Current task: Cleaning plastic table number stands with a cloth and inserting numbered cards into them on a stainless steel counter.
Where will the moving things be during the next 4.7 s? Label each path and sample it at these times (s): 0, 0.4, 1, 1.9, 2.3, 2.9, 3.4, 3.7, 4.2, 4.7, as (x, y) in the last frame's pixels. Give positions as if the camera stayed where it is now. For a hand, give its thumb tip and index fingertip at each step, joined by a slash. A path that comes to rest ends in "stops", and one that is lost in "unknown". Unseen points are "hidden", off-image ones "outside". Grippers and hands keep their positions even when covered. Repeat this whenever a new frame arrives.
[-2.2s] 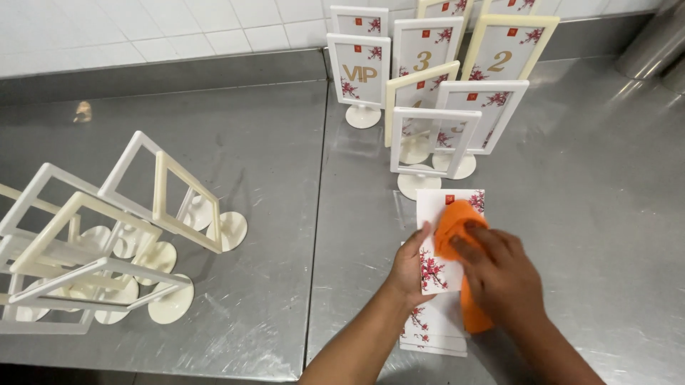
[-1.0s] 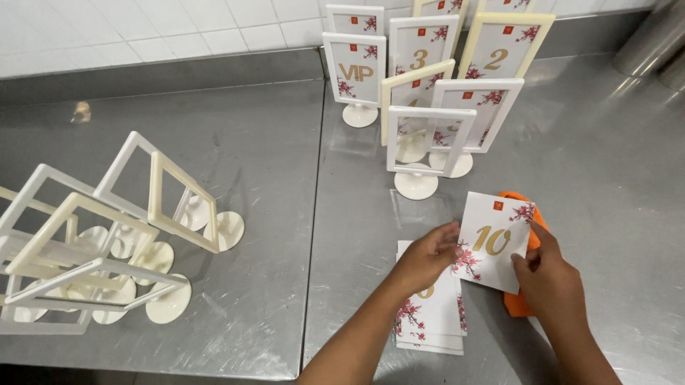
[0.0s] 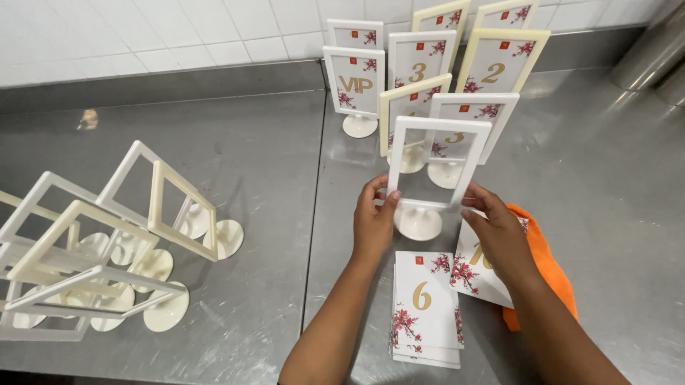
number 10 card: (488, 260) (488, 260) (488, 260) (574, 190) (548, 137) (519, 150) (497, 170) (485, 185) (472, 197) (460, 212)
white plastic frame stand: (435, 166) (429, 199) (443, 221) (435, 228) (440, 239) (443, 240) (446, 243) (446, 241) (444, 240) (450, 230)
left hand: (399, 194)/(389, 176) (395, 206)/(401, 205) (408, 219)/(411, 226) (403, 221)/(402, 230) (412, 227)/(410, 236) (414, 229)/(415, 237) (416, 233)/(416, 238) (414, 230)/(417, 236) stops
right hand: (464, 213)/(464, 184) (451, 235)/(453, 222) (468, 231)/(466, 223) (594, 218)/(595, 212) (559, 171)/(565, 161) (544, 170)/(540, 165) (536, 181)/(566, 138) (540, 176)/(544, 150) (526, 185)/(529, 164) (521, 199)/(519, 176)

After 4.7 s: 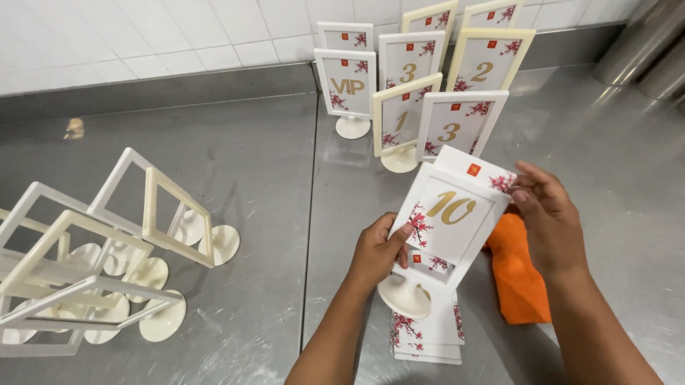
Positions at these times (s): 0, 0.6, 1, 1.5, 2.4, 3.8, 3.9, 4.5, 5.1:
orange cloth: (518, 265) (518, 265) (518, 265) (518, 265) (518, 265) (507, 250) (505, 247) (486, 231) (468, 241)
number 10 card: (455, 207) (418, 192) (421, 196) (420, 185) (417, 159) stops
white plastic frame stand: (446, 226) (418, 195) (421, 198) (419, 186) (417, 160) stops
clear plastic sheet: hidden hidden hidden hidden (420, 243) (420, 244) (426, 244) (441, 252) (442, 254)
left hand: (410, 225)/(413, 229) (392, 205)/(389, 200) (394, 214)/(390, 209) (390, 209)/(377, 203) (409, 268)/(403, 249) (384, 213)/(435, 202) (390, 210)/(438, 201) (399, 222)/(451, 210) (403, 224)/(455, 214)
right hand: (514, 193)/(511, 171) (439, 202)/(440, 195) (437, 211)/(437, 202) (448, 209)/(452, 205) (439, 276)/(444, 248) (518, 235)/(520, 212) (519, 232)/(525, 203) (492, 240)/(489, 214) (458, 250)/(451, 220)

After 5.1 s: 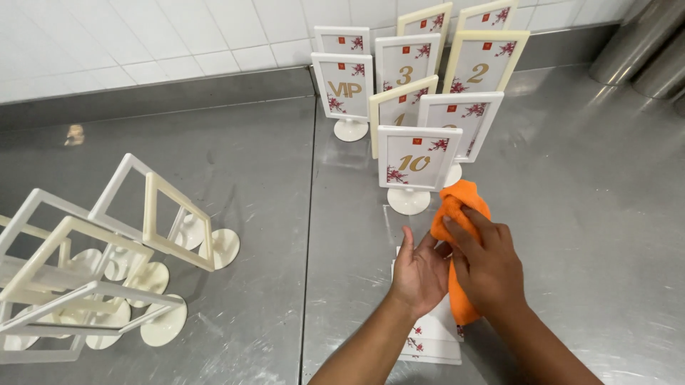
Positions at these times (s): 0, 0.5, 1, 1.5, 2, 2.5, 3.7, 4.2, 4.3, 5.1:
orange cloth: (461, 241) (456, 248) (458, 261) (464, 266) (460, 265) (465, 241) (433, 279) (437, 293) (452, 282) (485, 256)
clear plastic sheet: (441, 255) (435, 252) (432, 245) (430, 247) (439, 253) (440, 255) (436, 246) (435, 239) (435, 240) (442, 252)
left hand: (402, 225)/(454, 215) (398, 221)/(451, 213) (393, 221)/(445, 210) (390, 221)/(441, 208) (400, 223)/(456, 215) (403, 226)/(459, 216) (394, 221)/(448, 210) (390, 220)/(444, 207) (388, 219)/(444, 207) (404, 222)/(455, 211)
right hand: (457, 250)/(450, 221) (456, 254)/(448, 230) (458, 266)/(450, 241) (465, 274)/(452, 249) (457, 271)/(447, 246) (469, 245)/(460, 222) (445, 289)/(425, 272) (447, 313)/(422, 295) (456, 298)/(438, 277) (491, 253)/(480, 228)

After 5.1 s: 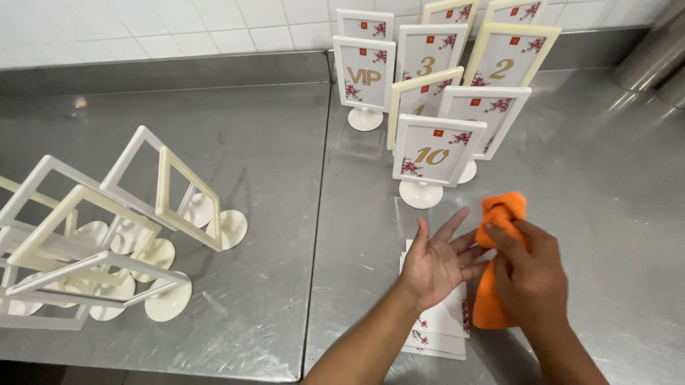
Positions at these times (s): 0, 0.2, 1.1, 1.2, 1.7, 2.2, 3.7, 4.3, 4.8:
orange cloth: (498, 255) (523, 260) (541, 269) (541, 269) (541, 269) (511, 239) (472, 248) (470, 256) (474, 268)
clear plastic sheet: (453, 248) (446, 240) (449, 260) (450, 262) (439, 244) (447, 242) (449, 249) (445, 246) (443, 245)
left hand: (416, 216)/(468, 208) (413, 212)/(454, 202) (447, 233)/(441, 208) (439, 228)/(452, 208) (398, 213)/(454, 209) (410, 216)/(455, 204) (414, 217)/(466, 211) (412, 217)/(463, 210) (406, 214)/(459, 204)
right hand: (502, 253)/(493, 227) (523, 248)/(528, 222) (468, 296)/(472, 286) (452, 300)/(457, 288) (481, 270)/(484, 248) (518, 243)/(512, 213) (476, 259)/(463, 235) (478, 265)/(462, 242) (480, 274)/(463, 250)

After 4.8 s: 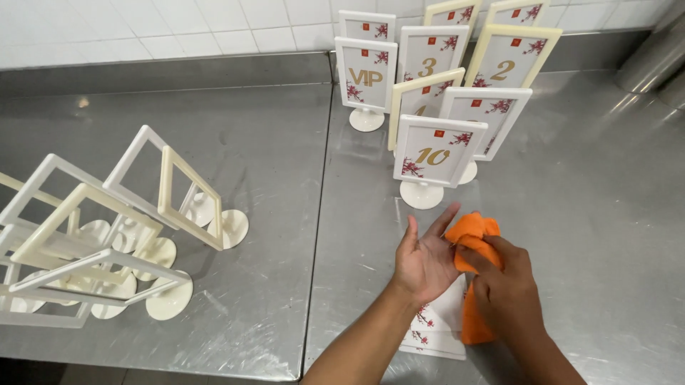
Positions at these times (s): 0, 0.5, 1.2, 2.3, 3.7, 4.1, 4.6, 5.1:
orange cloth: (475, 267) (494, 261) (475, 259) (451, 284) (521, 255) (523, 266) (540, 265) (540, 265)
clear plastic sheet: (444, 245) (462, 256) (472, 255) (456, 238) (467, 249) (460, 248) (476, 252) (456, 262)
left hand: (408, 213)/(460, 203) (423, 220)/(482, 214) (423, 224)/(477, 220) (411, 217)/(466, 206) (454, 233)/(479, 220) (444, 226)/(461, 212) (451, 235)/(454, 222) (432, 234)/(423, 221)
right hand: (481, 274)/(464, 250) (498, 264)/(485, 237) (475, 268)/(459, 241) (457, 298)/(434, 277) (528, 250)/(518, 221) (505, 251)/(507, 223) (485, 256)/(494, 218) (475, 255)/(487, 230)

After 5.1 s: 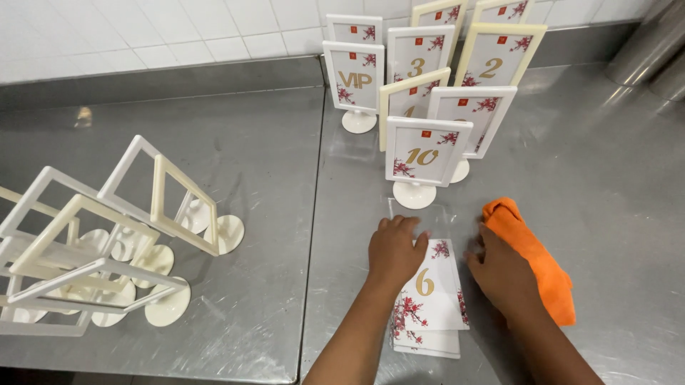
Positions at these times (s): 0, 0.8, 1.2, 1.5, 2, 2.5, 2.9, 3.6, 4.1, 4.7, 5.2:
number 10 card: (425, 154) (422, 153) (409, 191) (424, 198) (424, 185) (406, 176) (413, 182) (440, 214) (444, 218) (452, 216) (453, 218)
white plastic frame stand: (425, 155) (421, 154) (408, 193) (421, 200) (418, 200) (402, 194) (406, 201) (432, 230) (434, 233) stops
clear plastic sheet: (449, 262) (446, 266) (446, 266) (446, 266) (446, 266) (446, 267) (514, 211) (503, 153) (497, 164) (492, 176) (481, 191)
left hand: (425, 235)/(416, 222) (383, 175)/(380, 166) (374, 198)/(375, 202) (388, 204)/(388, 210) (394, 207)/(388, 212) (382, 202)/(376, 207) (387, 206)/(380, 209) (406, 226)/(398, 229) (408, 230)/(399, 231) (408, 239)/(405, 229) (403, 239)/(403, 231)
right hand: (469, 254)/(480, 229) (446, 199)/(451, 171) (428, 229)/(426, 217) (430, 231)/(427, 220) (468, 218)/(460, 211) (447, 283)/(480, 228) (534, 226)/(537, 220) (542, 171)/(556, 166) (527, 181)/(535, 176) (522, 192)/(577, 152) (524, 193)/(541, 167)

